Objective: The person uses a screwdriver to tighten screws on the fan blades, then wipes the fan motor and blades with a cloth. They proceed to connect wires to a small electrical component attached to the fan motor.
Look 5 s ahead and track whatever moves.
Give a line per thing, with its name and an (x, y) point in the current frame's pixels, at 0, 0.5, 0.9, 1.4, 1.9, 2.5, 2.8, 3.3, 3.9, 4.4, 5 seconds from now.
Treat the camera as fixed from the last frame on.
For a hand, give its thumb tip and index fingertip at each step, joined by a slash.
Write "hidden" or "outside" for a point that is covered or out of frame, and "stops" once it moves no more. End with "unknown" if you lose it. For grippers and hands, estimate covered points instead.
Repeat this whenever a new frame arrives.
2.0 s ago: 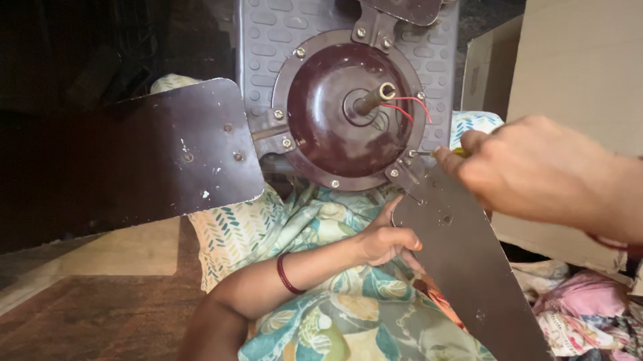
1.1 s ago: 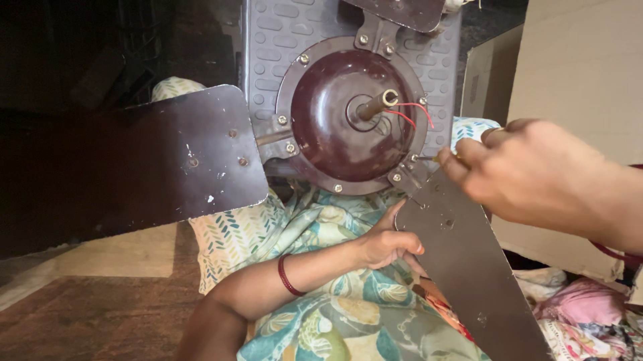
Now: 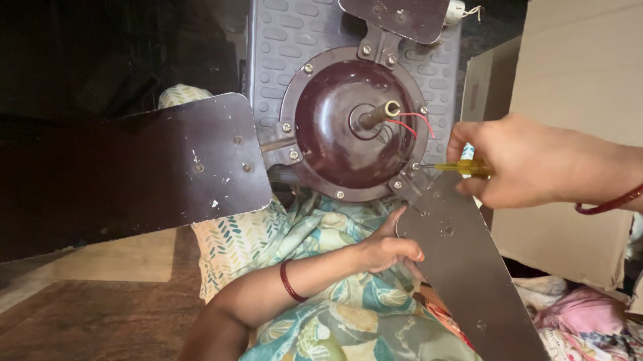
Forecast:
yellow-handled screwdriver: (458, 167) (456, 162) (454, 160) (436, 166) (442, 165) (428, 180) (422, 178) (438, 177) (430, 181) (432, 183) (419, 183)
right hand: (467, 191)/(465, 162) (489, 173)/(444, 150) (477, 180)/(449, 150) (470, 187)/(469, 175) (442, 163)/(444, 172) (467, 195)/(434, 171) (470, 193)/(434, 170) (467, 194)/(414, 166) (456, 197)/(410, 170) (452, 206)/(416, 169) (434, 195)/(423, 189)

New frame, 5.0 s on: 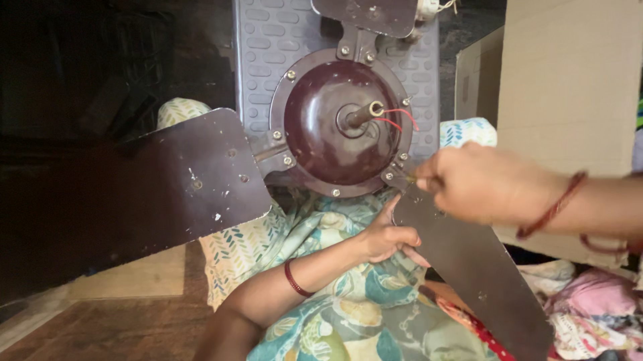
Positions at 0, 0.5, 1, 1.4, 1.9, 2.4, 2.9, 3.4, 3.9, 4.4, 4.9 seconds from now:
yellow-handled screwdriver: (413, 179) (422, 180) (423, 178) (426, 181) (408, 172) (405, 172) (403, 176) (404, 175) (405, 174) (426, 177) (405, 172)
left hand: (415, 238)/(426, 196) (417, 239)/(431, 194) (418, 239)/(430, 198) (417, 239)/(427, 195) (415, 235)/(425, 191) (415, 239)/(429, 202) (418, 240)/(435, 198) (417, 238)/(433, 194) (420, 234)/(428, 181) (426, 236)/(443, 203) (422, 235)/(433, 192)
right hand: (428, 190)/(417, 184) (448, 195)/(431, 173) (458, 185)/(412, 169) (453, 201)/(409, 168) (439, 203)/(422, 181) (449, 179)/(413, 156) (446, 188)/(408, 164) (444, 197)/(410, 165) (443, 199)/(420, 162) (433, 198)/(411, 168) (449, 187)/(408, 161)

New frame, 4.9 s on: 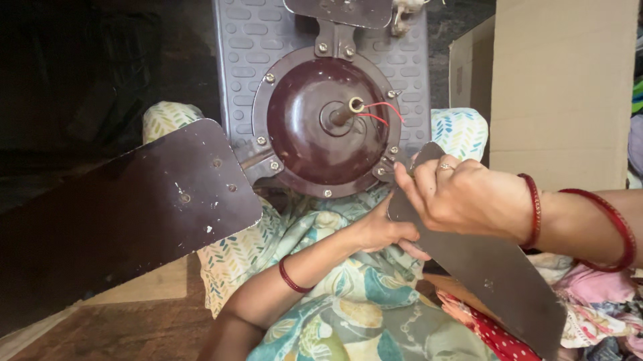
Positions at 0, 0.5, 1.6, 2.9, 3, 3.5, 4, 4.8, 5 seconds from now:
yellow-handled screwdriver: (394, 172) (391, 173) (470, 89) (318, 151) (302, 157) (382, 178) (196, 226) (294, 198) (281, 186)
white cloth with orange stripe: hidden hidden hidden hidden hidden hidden hidden (311, 188) (332, 208)
maroon three-blade ceiling fan: (327, 121) (323, 124) (319, 120) (326, 77) stops
left hand: (415, 233)/(426, 188) (417, 232)/(420, 177) (408, 232)/(421, 183) (300, 142)/(327, 143) (290, 143)/(315, 149) (362, 170)/(355, 168) (273, 197)/(295, 158) (264, 199)/(292, 148) (252, 191)/(272, 125)
right hand: (439, 186)/(396, 161) (434, 203)/(397, 167) (443, 103)/(455, 114) (359, 189)/(364, 145) (378, 215)/(375, 175) (309, 187)/(319, 160) (290, 140)/(293, 134) (315, 168)/(302, 164) (357, 206)/(339, 197)

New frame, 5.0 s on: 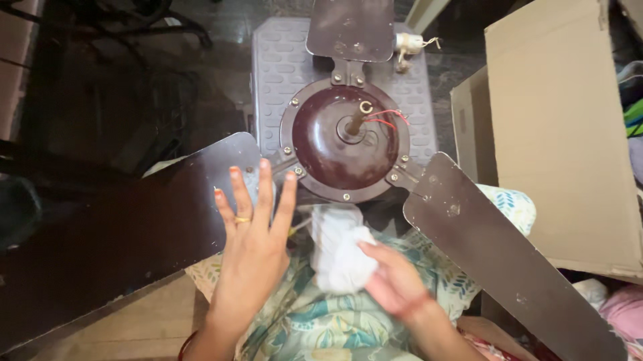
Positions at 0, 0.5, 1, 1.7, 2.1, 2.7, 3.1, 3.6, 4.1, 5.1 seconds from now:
yellow-handled screwdriver: (294, 230) (285, 198) (288, 197) (293, 198) (294, 197) (319, 202) (334, 194) hidden hidden hidden
white cloth with orange stripe: (342, 251) (374, 177) (354, 173) (401, 212) (392, 205) (388, 191) (364, 91) (340, 102) (369, 121) (403, 122)
left hand: (268, 235)/(288, 176) (278, 218)/(263, 157) (280, 215)/(266, 157) (275, 219)/(275, 155) (274, 220)/(274, 156) (300, 223)/(307, 154) (308, 223)/(337, 158) (310, 227)/(338, 162) stops
right hand: (365, 248)/(348, 241) (398, 174)/(425, 154) (311, 214)/(297, 168) (415, 242)/(379, 196) (415, 234)/(384, 214) (409, 188)/(381, 166) (405, 77)/(358, 69) (336, 126)/(306, 126) (379, 133)/(353, 111) (399, 143)/(376, 119)

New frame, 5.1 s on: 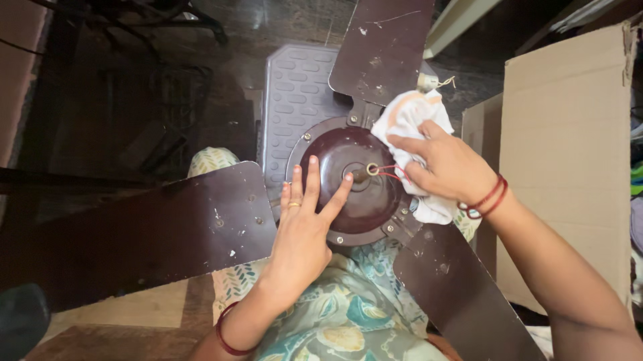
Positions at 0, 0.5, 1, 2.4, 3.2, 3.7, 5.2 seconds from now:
white cloth with orange stripe: (419, 145) (450, 193) (429, 174) (472, 244) (451, 253) (491, 227) (485, 281)
left hand: (318, 241)/(350, 177) (315, 240)/(351, 179) (317, 242)/(347, 177) (313, 240)/(345, 175) (312, 237)/(346, 171) (316, 238)/(346, 169) (319, 212)/(345, 146)
right hand: (412, 166)/(392, 139) (469, 204)/(448, 182) (413, 206)/(406, 169) (482, 280)/(459, 247) (422, 292)/(407, 266) (483, 220)/(485, 203) (439, 300)/(459, 258)

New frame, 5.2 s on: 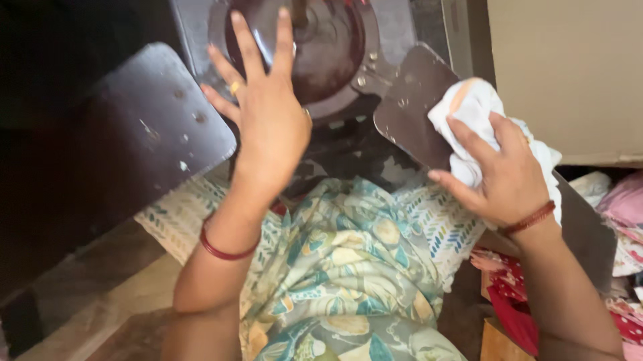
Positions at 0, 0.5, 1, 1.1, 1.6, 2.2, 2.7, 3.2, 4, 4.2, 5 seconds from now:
yellow-handled screwdriver: hidden hidden hidden hidden hidden hidden hidden hidden (296, 86) (297, 84) (294, 62)
white cloth with orange stripe: (487, 140) (465, 126) (471, 107) (474, 95) (492, 145) (495, 164) (492, 116) (474, 109) (378, 71) (370, 78) (345, 11)
maroon three-blade ceiling fan: (299, 42) (299, 42) (299, 42) (299, 42) (299, 42) (299, 42) (299, 42) (299, 42) (299, 42) (299, 42) (296, 2)
right hand: (436, 176)/(454, 123) (438, 141)/(435, 113) (433, 108)/(428, 87) (432, 99)/(426, 75) (430, 159)/(437, 124) (450, 210)/(444, 181) (444, 168)/(433, 136) (415, 137)/(410, 100) (336, 59)/outside (319, 39)/outside outside

